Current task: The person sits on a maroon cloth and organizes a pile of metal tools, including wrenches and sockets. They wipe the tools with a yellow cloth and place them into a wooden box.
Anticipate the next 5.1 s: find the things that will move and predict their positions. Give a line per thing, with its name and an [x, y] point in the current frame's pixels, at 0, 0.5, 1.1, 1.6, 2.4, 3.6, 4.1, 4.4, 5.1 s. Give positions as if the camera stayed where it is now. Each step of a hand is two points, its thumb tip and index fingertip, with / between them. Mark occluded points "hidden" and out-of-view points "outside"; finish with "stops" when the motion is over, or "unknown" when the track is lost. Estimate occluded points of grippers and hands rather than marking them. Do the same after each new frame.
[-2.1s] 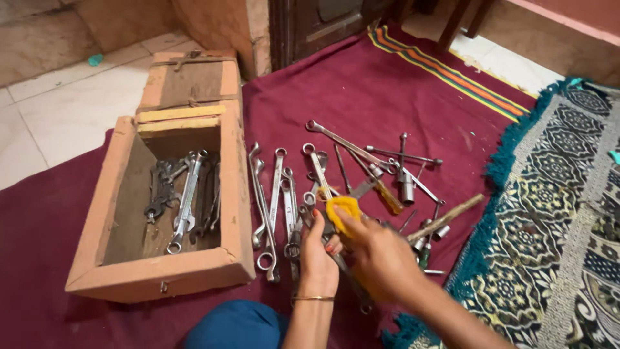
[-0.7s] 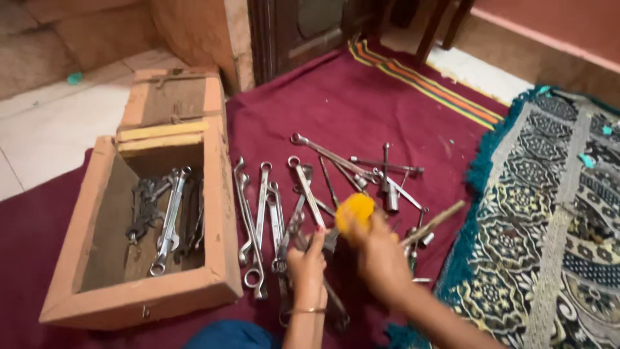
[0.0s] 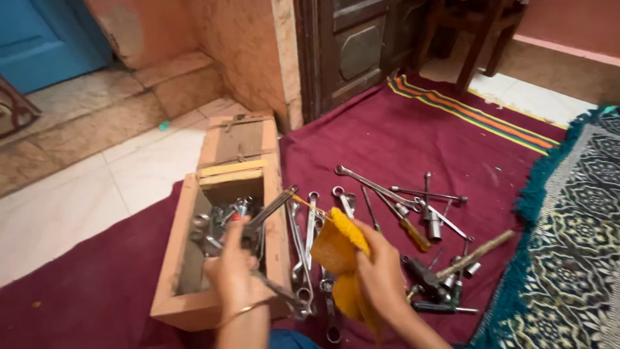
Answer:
yellow cloth: [343, 260] [364, 232] [344, 255] [340, 285] [395, 216] [451, 244] [401, 255] [405, 250] [444, 264]
pair of long ring spanners: [260, 277] [204, 261] [211, 250] [323, 237] [384, 282] [391, 274] [395, 279] [396, 282] [419, 279]
short dark open-end wrench: [269, 210] [219, 206] hidden hidden hidden hidden hidden hidden hidden
left hand: [242, 220]/[239, 225] [207, 210]/[206, 210] [206, 209]/[201, 205] [324, 210]/[332, 202] [392, 250]/[400, 238] [396, 281]/[403, 263] [399, 298]/[405, 264] [405, 298]/[410, 265] [425, 307]/[439, 275]
right hand: [364, 250]/[358, 219] [384, 213]/[378, 204] [361, 233]/[353, 234] [335, 260]/[331, 244] [391, 256]/[379, 224] [464, 224]/[472, 214] [404, 284]/[382, 261] [402, 275]/[379, 249] [456, 235]/[453, 216]

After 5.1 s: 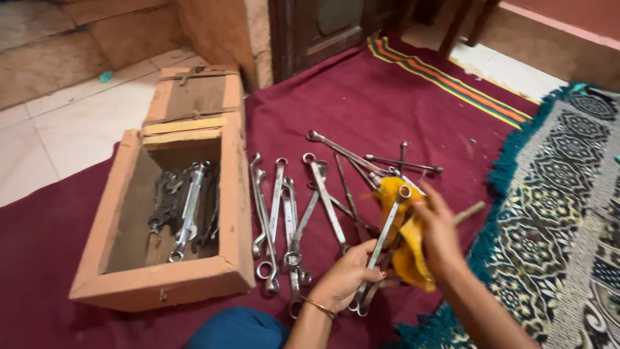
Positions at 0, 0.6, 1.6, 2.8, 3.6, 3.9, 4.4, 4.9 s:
yellow cloth: [407, 233] [426, 238] [396, 221] [366, 249] [376, 258] [381, 263] [366, 277] [377, 259]
pair of long ring spanners: [381, 248] [371, 248] [364, 209] [362, 201] [359, 219] [355, 224] [342, 227] [387, 212]
left hand: [385, 276]/[401, 243] [373, 257]/[381, 244] [350, 241]/[378, 234] [355, 237]/[382, 232] [350, 239]/[374, 237] [335, 237]/[369, 229] [348, 240]/[360, 227] [391, 262]/[396, 255]
right hand: [421, 203]/[419, 184] [456, 212]/[448, 207] [368, 242]/[379, 207] [363, 209]/[375, 195] [365, 250]/[373, 221] [357, 293]/[360, 250] [367, 303]/[354, 280] [386, 231]/[388, 237]

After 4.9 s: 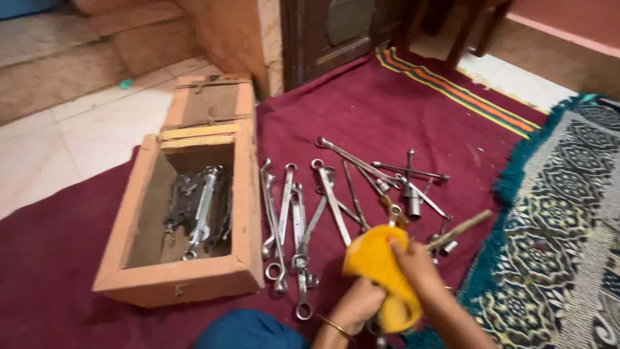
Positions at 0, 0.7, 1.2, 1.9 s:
yellow cloth: [383, 269] [405, 214] [402, 257] [383, 254]
pair of long ring spanners: [393, 223] [389, 270] [384, 271] [370, 276]
left hand: [397, 273]/[402, 266] [396, 276]/[409, 282] [391, 284]/[393, 289] [377, 268]/[383, 274]
right hand: [392, 242]/[394, 248] [423, 219]/[411, 213] [415, 285]/[405, 250] [388, 280]/[380, 253]

